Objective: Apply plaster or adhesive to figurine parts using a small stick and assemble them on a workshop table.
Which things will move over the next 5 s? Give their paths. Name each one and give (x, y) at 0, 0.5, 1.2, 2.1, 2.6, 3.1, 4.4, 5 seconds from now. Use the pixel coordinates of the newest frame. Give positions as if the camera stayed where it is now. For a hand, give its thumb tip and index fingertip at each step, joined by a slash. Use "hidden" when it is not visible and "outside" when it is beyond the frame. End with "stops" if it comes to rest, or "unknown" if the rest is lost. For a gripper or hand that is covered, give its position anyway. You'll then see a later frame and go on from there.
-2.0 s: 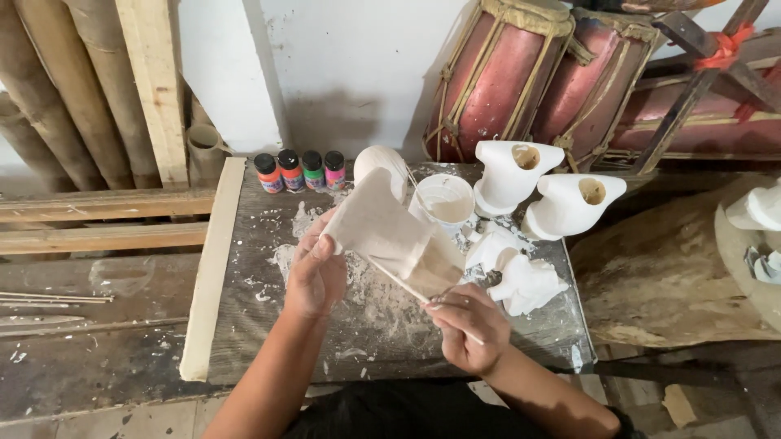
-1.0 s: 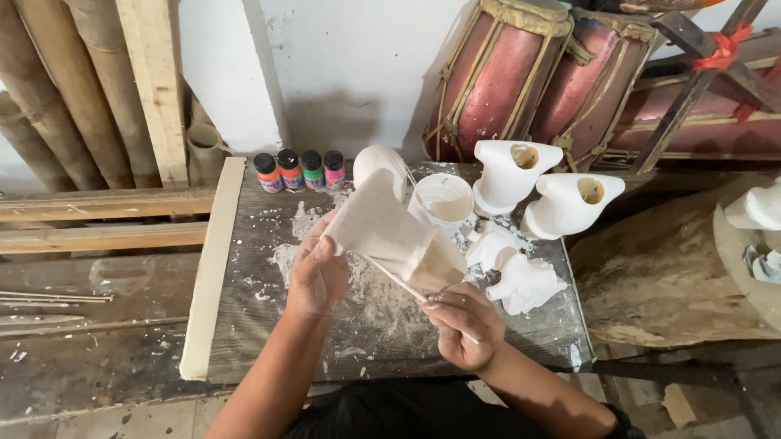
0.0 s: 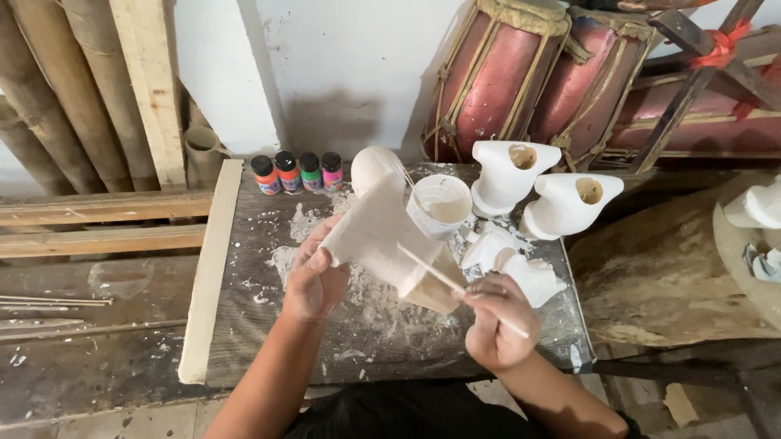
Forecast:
partly plastered wooden figurine torso: (390, 244) (392, 242) (391, 247) (389, 261) (390, 259) (393, 259) (382, 254) (378, 251)
thin plaster-coated applicator stick: (463, 290) (437, 318) (461, 294) (472, 303) (473, 289) (446, 241) (457, 296) (464, 278)
left hand: (323, 257)/(349, 222) (325, 257)/(349, 217) (326, 261)/(348, 225) (316, 270)/(350, 229) (319, 269)/(350, 229) (325, 255)/(356, 227) (309, 247)/(348, 217) (309, 251)/(346, 221)
right hand: (473, 301)/(471, 297) (454, 337)/(443, 324) (472, 305)/(475, 302) (480, 325)/(481, 315) (479, 309)/(480, 301) (470, 225)/(462, 232) (472, 304)/(466, 295) (481, 289)/(472, 281)

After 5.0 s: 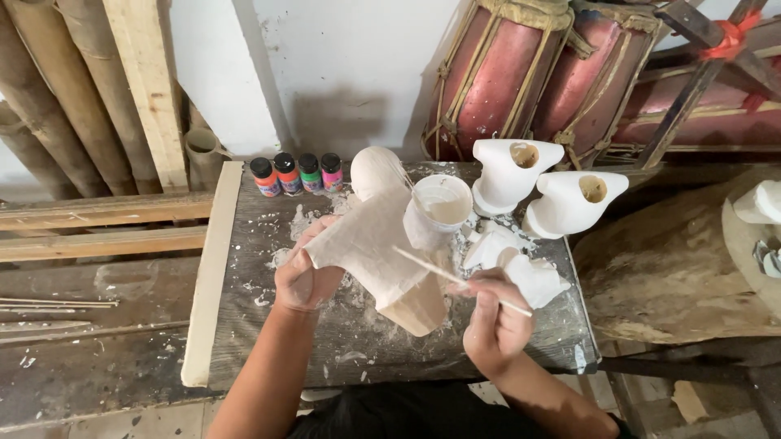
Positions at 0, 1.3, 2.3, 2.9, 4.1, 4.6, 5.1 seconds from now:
partly plastered wooden figurine torso: (376, 255) (376, 252) (389, 250) (405, 273) (389, 289) (382, 275) (379, 272)
thin plaster-coated applicator stick: (463, 282) (440, 305) (465, 251) (477, 255) (458, 274) (427, 276) (420, 272)
left hand: (305, 257)/(343, 225) (308, 257)/(342, 224) (331, 260)/(353, 228) (339, 296)/(362, 245) (369, 275)/(364, 271) (410, 323)/(327, 221) (404, 307)/(326, 216)
right hand: (481, 293)/(471, 285) (462, 317)/(452, 306) (476, 283)/(466, 264) (499, 290)/(483, 269) (476, 311)/(464, 298) (441, 308)/(427, 293) (427, 299)/(415, 285)

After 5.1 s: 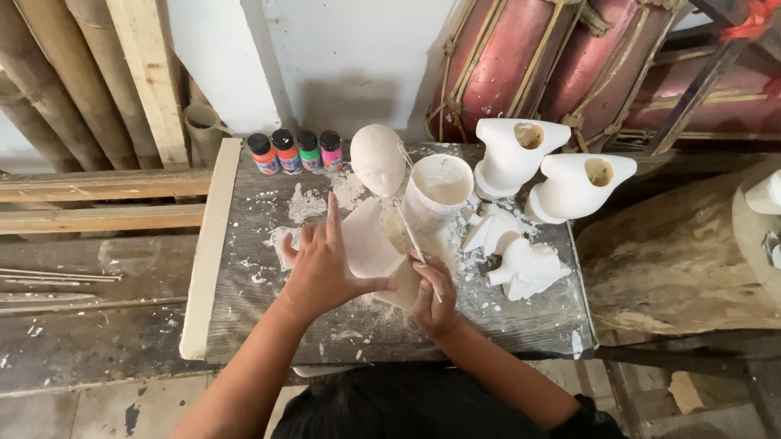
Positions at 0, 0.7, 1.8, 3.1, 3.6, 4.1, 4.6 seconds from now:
thin plaster-coated applicator stick: (420, 254) (455, 181) (486, 179) (424, 276) (432, 267) (431, 269) (422, 282)
left hand: (402, 287)/(326, 194) (318, 208)/(339, 218) (329, 221)/(345, 207) (324, 217)/(347, 213) (323, 218)/(343, 204) stops
right hand: (426, 280)/(414, 266) (450, 186)/(449, 188) (517, 176)/(515, 170) (428, 278)/(436, 283) (437, 273)/(444, 280) (432, 276)/(440, 282) (425, 283)/(431, 291)

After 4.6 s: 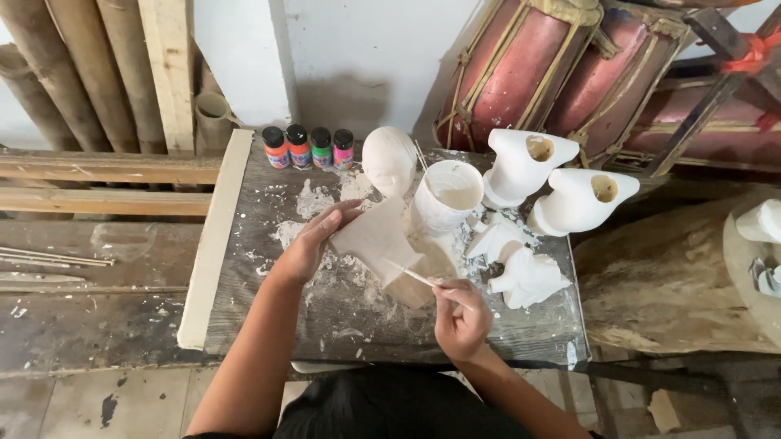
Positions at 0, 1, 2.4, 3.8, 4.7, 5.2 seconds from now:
partly plastered wooden figurine torso: (384, 250) (377, 253) (372, 277) (374, 265) (376, 269) (369, 269)
thin plaster-coated applicator stick: (430, 283) (430, 277) (452, 266) stops
left hand: (337, 213)/(358, 200) (335, 216)/(353, 209) (358, 211)/(359, 197) stops
right hand: (432, 284)/(439, 293) (439, 287)/(445, 285) (470, 267)/(477, 269) (467, 273)/(462, 274) (465, 271)/(462, 265) (462, 273)/(462, 267)

